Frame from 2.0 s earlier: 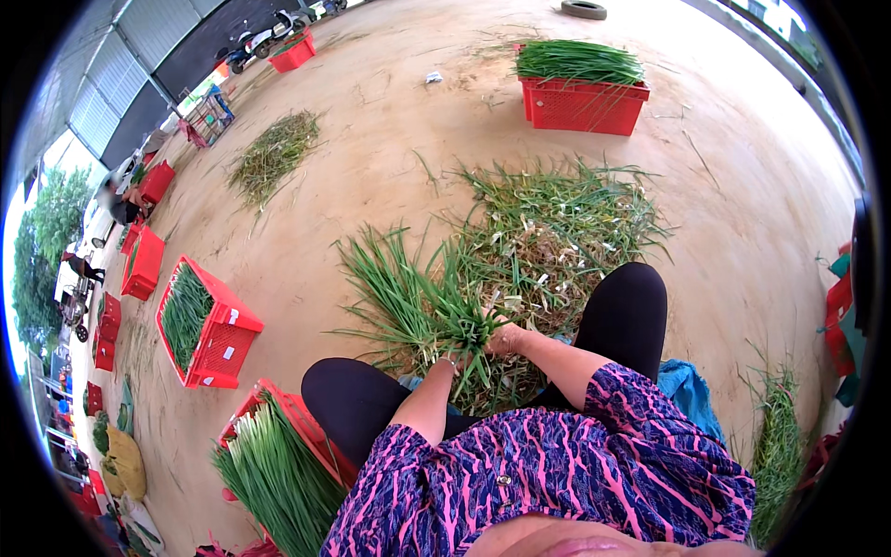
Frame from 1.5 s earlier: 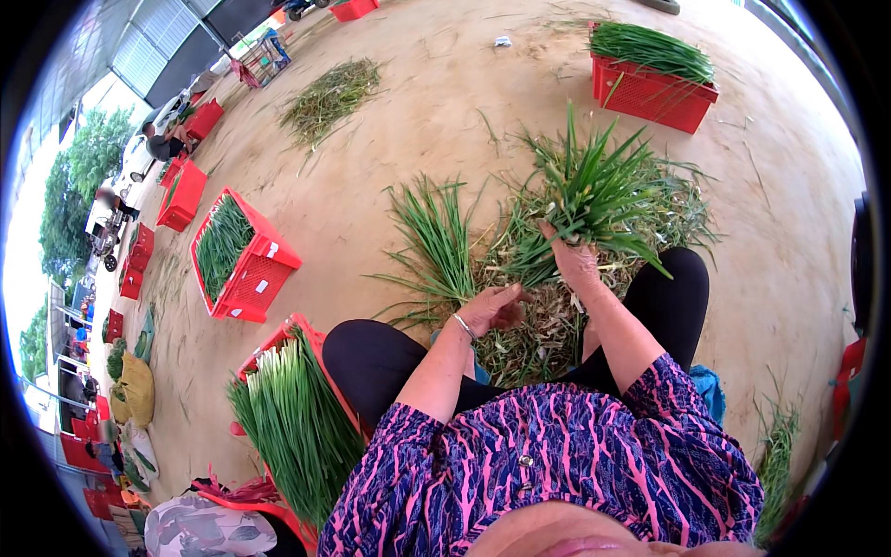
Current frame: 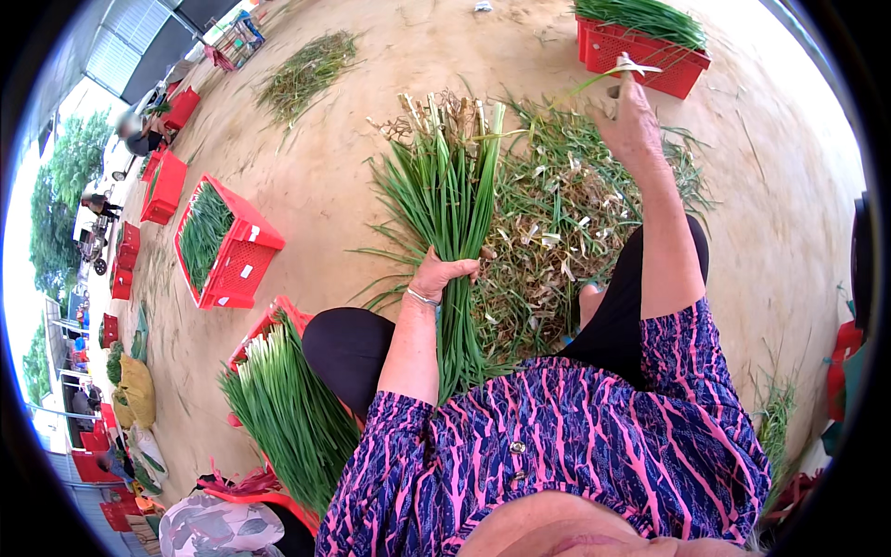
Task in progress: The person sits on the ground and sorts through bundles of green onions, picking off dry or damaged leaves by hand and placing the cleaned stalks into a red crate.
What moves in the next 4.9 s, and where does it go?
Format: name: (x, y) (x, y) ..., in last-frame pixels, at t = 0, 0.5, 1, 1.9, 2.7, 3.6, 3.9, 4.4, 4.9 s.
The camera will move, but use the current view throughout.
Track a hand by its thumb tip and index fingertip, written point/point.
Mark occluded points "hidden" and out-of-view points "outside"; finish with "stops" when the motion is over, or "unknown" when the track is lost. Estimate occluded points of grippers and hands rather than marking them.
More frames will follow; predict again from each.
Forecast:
bunch of green onions: (457, 230) (474, 234) (472, 237) (475, 241) (482, 236) (480, 233) (460, 232) (471, 236) (460, 233)
left hand: (475, 265)/(478, 244) (490, 285)/(495, 255) (487, 279)/(489, 254) (485, 283)/(486, 260) (493, 281)/(494, 251) (497, 274)/(493, 243) (478, 267)/(480, 250) (486, 273)/(485, 247) (481, 267)/(477, 244)
right hand: (586, 106)/(600, 81) (518, 179)/(517, 147) (551, 145)/(553, 157) (543, 139)/(538, 137) (537, 146)/(554, 153) (520, 171)/(529, 162) (622, 80)/(620, 89) (516, 180)/(532, 171) (514, 171)/(530, 164)

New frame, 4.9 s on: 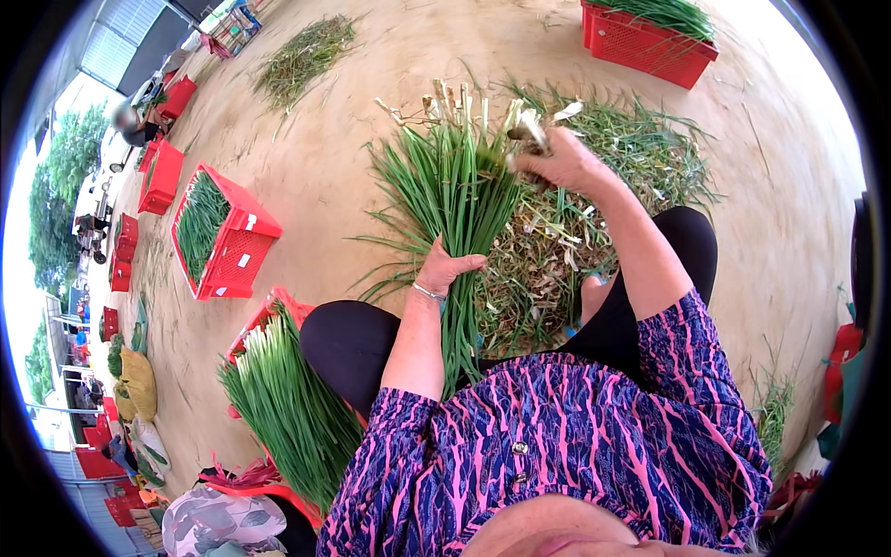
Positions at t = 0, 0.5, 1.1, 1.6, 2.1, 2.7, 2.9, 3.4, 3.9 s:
bunch of green onions: (464, 223) (468, 219) (456, 218) (461, 222) (468, 225) (479, 224) (472, 219) (427, 208) (453, 210)
left hand: (485, 259)/(481, 234) (482, 259)/(476, 230) (474, 256)/(462, 220) (477, 261)/(474, 230) (481, 264)/(473, 225) (484, 262)/(475, 224) (484, 259)/(476, 223) (448, 241)/(441, 221) (476, 244)/(465, 216)
right hand: (521, 161)/(537, 153) (545, 132)/(542, 135) (531, 149)/(538, 133) (539, 153)/(543, 149) (572, 95)/(573, 102) (521, 186)/(513, 161) (528, 172)/(533, 166) (622, 105)/(630, 107) (543, 111)/(556, 86)

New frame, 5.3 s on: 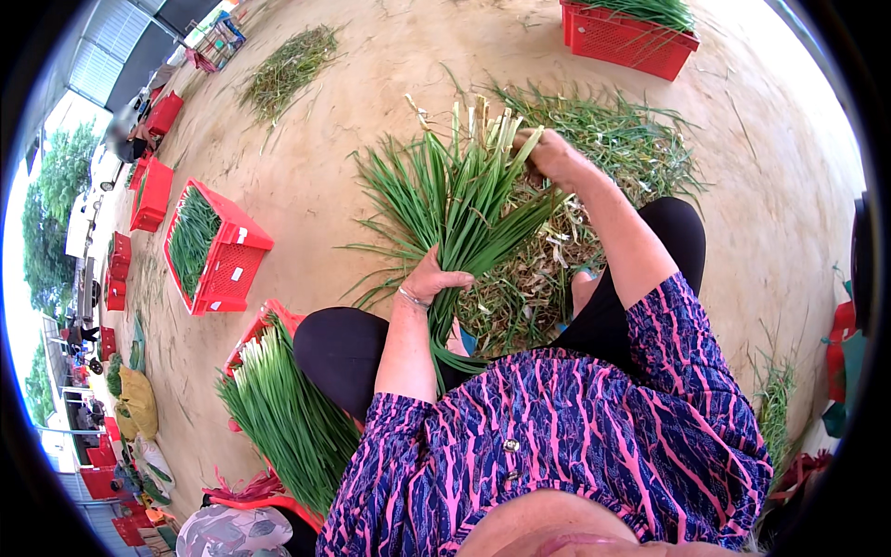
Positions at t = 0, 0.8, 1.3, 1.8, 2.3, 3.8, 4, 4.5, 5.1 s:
bunch of green onions: (465, 237) (470, 228) (480, 227) (472, 226) (461, 221) (466, 222) (456, 219) (457, 222) (450, 225)
left hand: (469, 281)/(470, 248) (475, 270)/(469, 236) (482, 273)/(476, 234) (480, 269)/(473, 229) (477, 258)/(477, 232) (493, 262)/(475, 220) (481, 251)/(461, 216) (480, 256)/(462, 222) (474, 253)/(464, 225)
right hand: (515, 136)/(507, 142) (494, 149)/(511, 132) (499, 153)/(509, 133) (506, 148)/(512, 161) (604, 83)/(594, 85) (483, 192)/(495, 192) (489, 180)/(494, 190) (506, 151)/(507, 151) (522, 134)/(518, 139)

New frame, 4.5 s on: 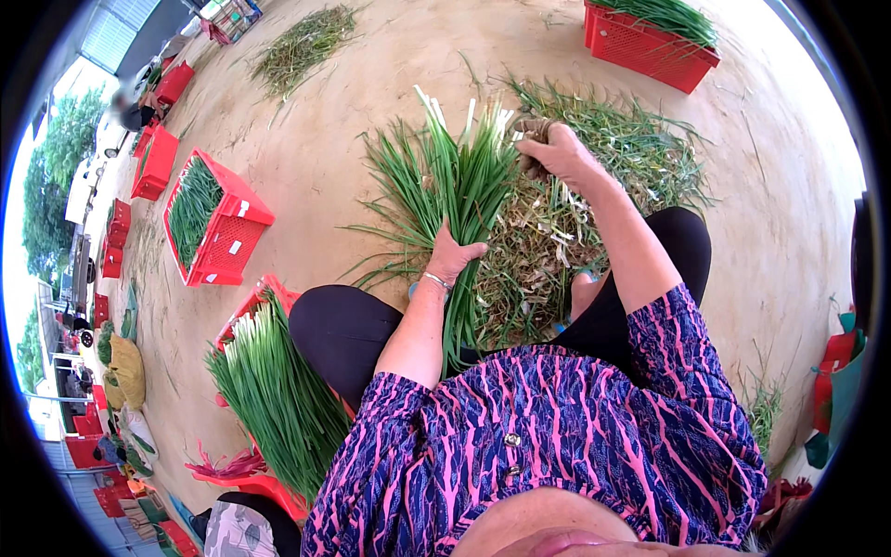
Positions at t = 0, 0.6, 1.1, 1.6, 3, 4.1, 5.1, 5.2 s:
bunch of green onions: (469, 209) (463, 211) (478, 211) (464, 206) (488, 203) (454, 183) (475, 209) (476, 209)
left hand: (490, 245)/(474, 209) (485, 241)/(477, 213) (502, 242)/(497, 216) (492, 238)/(471, 201) (491, 243)/(476, 193) (455, 220)/(420, 172) (503, 241)/(503, 227) (505, 242)/(504, 229)
right hand: (527, 144)/(528, 144) (547, 127)/(543, 132) (499, 190)/(502, 186) (505, 217)/(495, 212) (506, 184)/(513, 186) (484, 219)/(490, 206) (509, 200)/(532, 188) (503, 179)/(518, 159)

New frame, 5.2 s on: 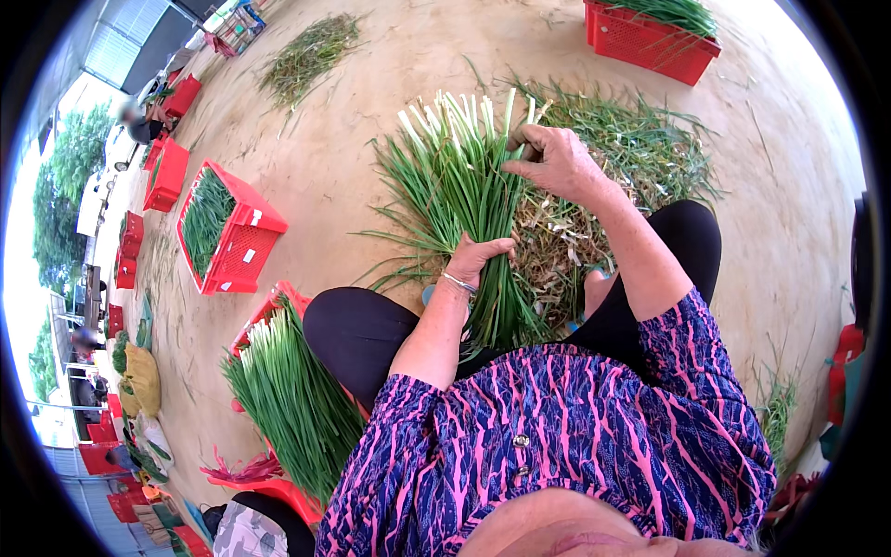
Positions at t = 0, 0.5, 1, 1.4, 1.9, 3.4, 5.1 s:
bunch of green onions: (483, 212) (478, 214) (458, 207) (485, 215) (502, 217) (502, 225) (496, 210)
left hand: (513, 243)/(512, 230) (502, 244)/(502, 232) (483, 235)/(481, 225) (507, 252)/(505, 238) (515, 256)/(516, 237) (513, 266)/(517, 229) (510, 254)/(500, 212)
right hand: (508, 180)/(522, 160) (527, 158)/(527, 169) (570, 153)/(573, 144) (516, 148)/(519, 127) (524, 153)/(527, 157) (525, 189)/(518, 170) (615, 89)/(609, 92)

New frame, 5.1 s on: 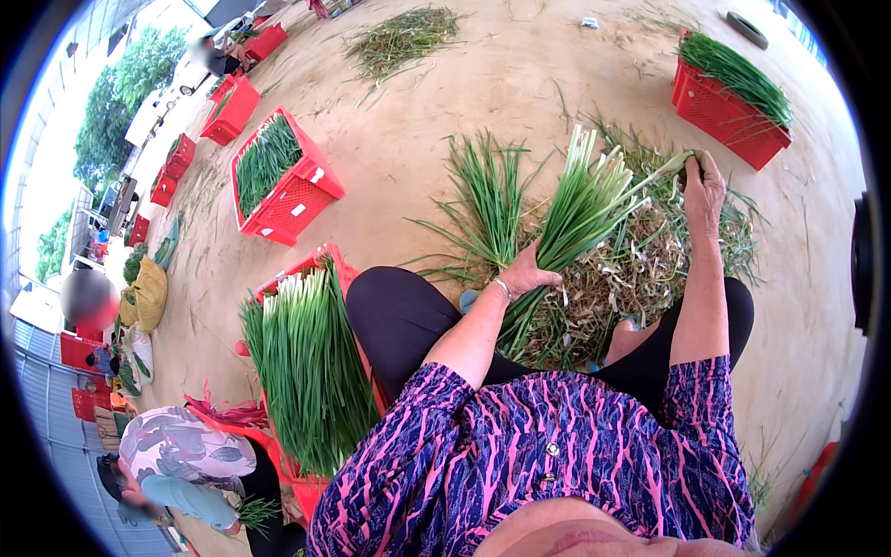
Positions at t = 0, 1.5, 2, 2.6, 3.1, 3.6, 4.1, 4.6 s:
bunch of green onions: (560, 237) (587, 252) (570, 237) (562, 242) (563, 247) (541, 232) (558, 244) (557, 243)
left hand: (563, 281)/(561, 240) (560, 284)/(571, 239) (555, 272)/(557, 230) (558, 282)/(562, 253) stops
right hand: (694, 155)/(688, 156) (635, 176)/(644, 187) (700, 152)/(691, 173) (633, 186)/(646, 161) (639, 183)/(644, 181) (688, 157)/(696, 163) (631, 186)/(636, 168) (646, 166)/(646, 167)

